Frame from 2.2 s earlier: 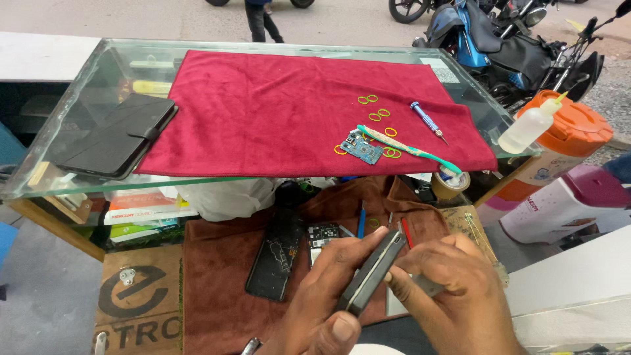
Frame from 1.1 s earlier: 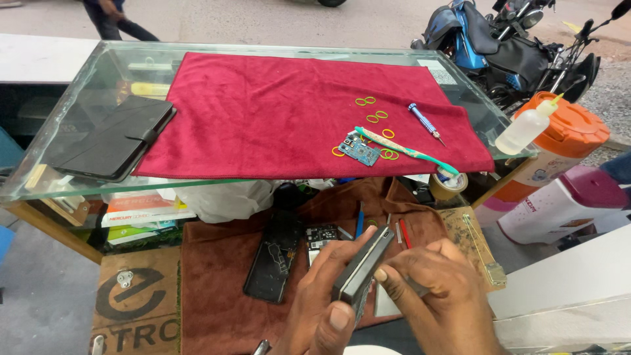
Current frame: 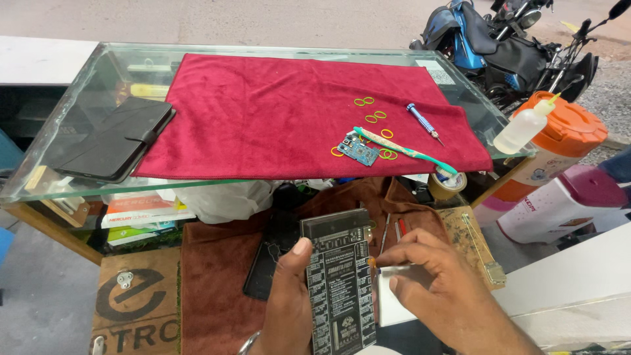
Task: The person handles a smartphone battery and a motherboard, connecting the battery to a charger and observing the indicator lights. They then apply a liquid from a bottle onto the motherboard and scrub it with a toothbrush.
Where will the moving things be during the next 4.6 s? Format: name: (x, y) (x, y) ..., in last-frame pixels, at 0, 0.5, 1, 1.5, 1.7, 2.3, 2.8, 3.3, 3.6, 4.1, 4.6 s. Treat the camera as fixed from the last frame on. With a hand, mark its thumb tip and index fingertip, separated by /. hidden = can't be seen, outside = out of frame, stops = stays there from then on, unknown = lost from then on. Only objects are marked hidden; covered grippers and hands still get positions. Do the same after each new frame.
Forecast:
black battery charger board: (340, 284) (348, 286) (355, 291) (353, 288) (351, 288) (357, 286) (357, 284) (329, 288) (328, 294) (315, 297) (67, 249)
silver smartphone battery: (396, 298) (398, 302) (402, 310) (403, 300) (402, 300) (401, 301) (404, 301) (425, 326) (443, 327) (442, 331) (384, 324)
left hand: (304, 240)/(351, 246) (316, 251)/(351, 241) (331, 284)/(354, 256) (324, 265)/(353, 233) (322, 259)/(352, 232) (336, 265)/(359, 245) (335, 268)/(360, 238) (280, 233)/(348, 229) (278, 250)/(375, 245) (252, 243)/(336, 219) outside/(33, 198)
right hand: (394, 284)/(381, 269) (381, 267)/(385, 279) (381, 281)/(383, 284) (393, 267)/(389, 273) (387, 274)/(387, 274) (382, 273)/(381, 279) (392, 275)/(390, 281) (421, 290)/(398, 298) (424, 273)/(389, 298) (419, 267)/(411, 318) (351, 288)/(358, 292)

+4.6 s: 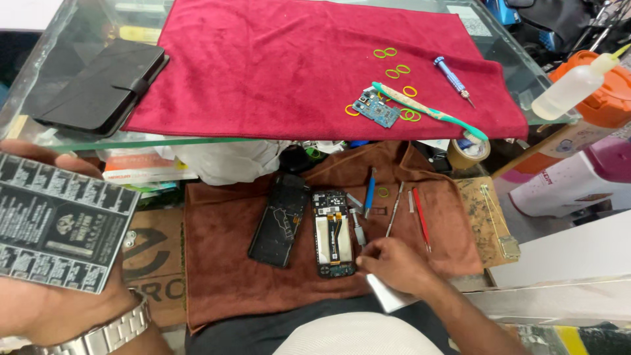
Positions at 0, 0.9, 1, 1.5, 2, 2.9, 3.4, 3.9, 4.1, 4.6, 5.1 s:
black battery charger board: (47, 221) (120, 199) (132, 194) (255, 214) (319, 237) (337, 278) (362, 292) (370, 288) (370, 286) (367, 285) (363, 282)
silver smartphone battery: (391, 293) (370, 261) (380, 232) (408, 172) (433, 195) hidden hidden (457, 340) (457, 339) (459, 340) hidden
blue phone motherboard: (376, 108) (376, 108) (376, 108) (380, 105) (407, 103) (470, 262) (455, 274) (457, 273) (457, 270) stops
left hand: outside (5, 218)/(90, 135) (17, 216)/(103, 134) (169, 204)/(240, 135) (258, 204)/(322, 160) (271, 251)/(373, 206) (279, 263)/(344, 228) (289, 268)/(338, 234) (294, 268)/(338, 237) (310, 267)/(355, 236) (307, 265)/(357, 238)
right hand: (358, 257)/(365, 261) (360, 212)/(364, 204) (379, 180)/(383, 164) (384, 135)/(400, 106) (409, 141)/(432, 94) (502, 292)/(527, 273) (480, 301)/(512, 279) (487, 304)/(518, 282) (484, 303)/(517, 283) (485, 304)/(521, 282) (481, 299)/(520, 286)

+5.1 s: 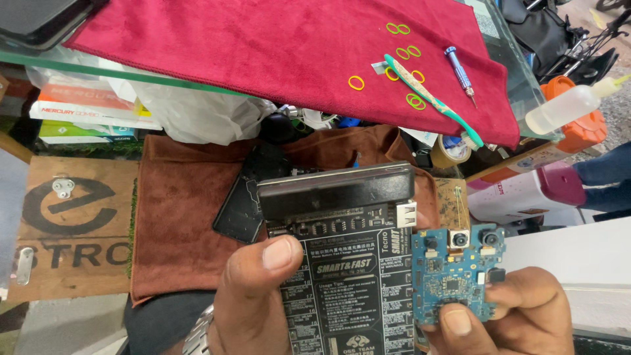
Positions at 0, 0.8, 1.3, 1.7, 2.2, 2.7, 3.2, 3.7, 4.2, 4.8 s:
black battery charger board: (343, 272) (344, 267) (346, 267) (346, 266) (346, 266) (345, 266) (344, 264) (347, 264) (346, 265) (323, 234)
silver smartphone battery: hidden hidden hidden hidden hidden hidden hidden (425, 330) (422, 328) (401, 130)
blue phone motherboard: (457, 273) (455, 269) (451, 266) (450, 265) (448, 266) (448, 264) (447, 262) (452, 262) (452, 264) (395, 65)
left hand: (283, 245)/(341, 223) (307, 273)/(291, 246) (305, 266)/(288, 236) (274, 231)/(331, 217) (271, 221)/(341, 213) (273, 224)/(336, 217) (272, 220)/(332, 210) (327, 246)/(382, 171) (313, 240)/(373, 210) (276, 189)/(351, 150)
right hand: (451, 300)/(490, 292) (458, 304)/(492, 288) (452, 298)/(484, 286) (451, 296)/(482, 281) (449, 293)/(479, 283) (448, 294)/(480, 282) (450, 293)/(482, 280) (455, 292)/(494, 281) (453, 295)/(494, 286) (426, 62)/(437, 60)

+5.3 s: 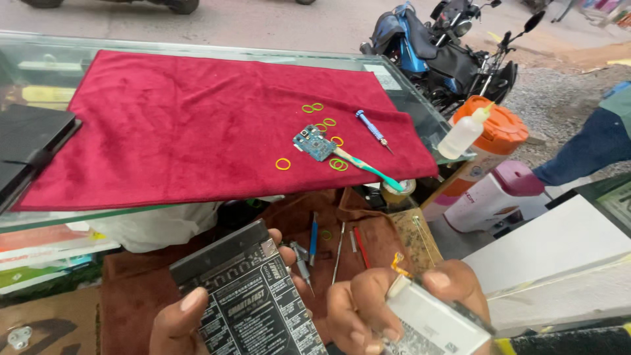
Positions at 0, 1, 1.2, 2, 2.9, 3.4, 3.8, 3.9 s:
black battery charger board: (248, 304) (275, 352) (287, 343) outside outside (299, 339) (281, 331) (283, 330)
silver smartphone battery: (434, 323) (374, 344) (367, 341) (380, 343) (394, 344) (368, 327) (371, 325) (373, 324)
left hand: (193, 291)/(266, 233) outside/(292, 273) outside/(294, 287) outside/(317, 288) outside/(340, 307) outside/(318, 286) outside/(311, 271) outside/(309, 271)
right hand: (414, 257)/(373, 308) (352, 326)/(350, 311) (345, 329)/(344, 306) (350, 341)/(353, 322) (352, 353)/(356, 321) (354, 316)/(349, 299) (358, 322)/(348, 296) (358, 324)/(350, 297)

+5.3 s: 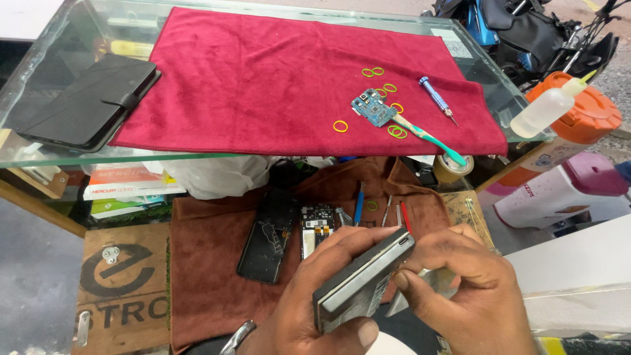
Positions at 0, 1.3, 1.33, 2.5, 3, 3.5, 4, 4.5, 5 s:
black battery charger board: (362, 283) (366, 290) (368, 291) (383, 303) (346, 324) (330, 331) (330, 341) (381, 262) (411, 264)
silver smartphone battery: (422, 290) (424, 289) (423, 289) (425, 302) (405, 303) (400, 300) (347, 279) (295, 254) (312, 267)
left hand: (376, 329)/(359, 238) (387, 338)/(390, 235) (388, 337)/(393, 236) (375, 294)/(395, 252) (345, 266)/(342, 252) (330, 294)/(337, 289) (323, 289)/(327, 294) (320, 272)/(329, 255) (352, 283)/(336, 253)
right hand: (405, 284)/(409, 270) (400, 283)/(407, 267) (401, 283)/(407, 267) (407, 296)/(405, 285) (371, 296)/(366, 283) (359, 281)/(355, 259) (347, 230)/(343, 197) (404, 283)/(399, 240) (427, 270)/(443, 208)

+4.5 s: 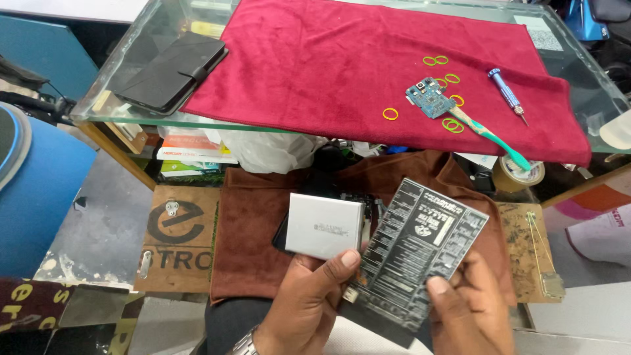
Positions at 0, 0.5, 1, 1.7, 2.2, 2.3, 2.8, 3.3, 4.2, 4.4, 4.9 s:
black battery charger board: (414, 258) (442, 261) (432, 264) (433, 269) (436, 274) (435, 274) (431, 273) (360, 183) (252, 86) (252, 91) (244, 91)
silver smartphone battery: (324, 228) (336, 241) (330, 252) (333, 272) (333, 279) (334, 278) (333, 270) (278, 192) (186, 74) stops
left hand: (348, 252)/(359, 240) (378, 267)/(367, 239) (375, 276)/(371, 254) (382, 294)/(369, 255) (384, 298)/(372, 260) (385, 301)/(372, 258) (384, 298)/(367, 248) (321, 209)/(320, 198) (204, 104)/(207, 97) (246, 142)/(212, 96) (253, 132)/(221, 108)
right hand: (434, 282)/(437, 240) (458, 268)/(488, 209) (414, 298)/(424, 278) (405, 310)/(430, 294) (403, 311)/(435, 302) (404, 311)/(434, 302) (394, 305)/(438, 290) (343, 219)/(389, 175) (226, 88)/(276, 64) (222, 89)/(274, 63) (238, 96)/(261, 72)

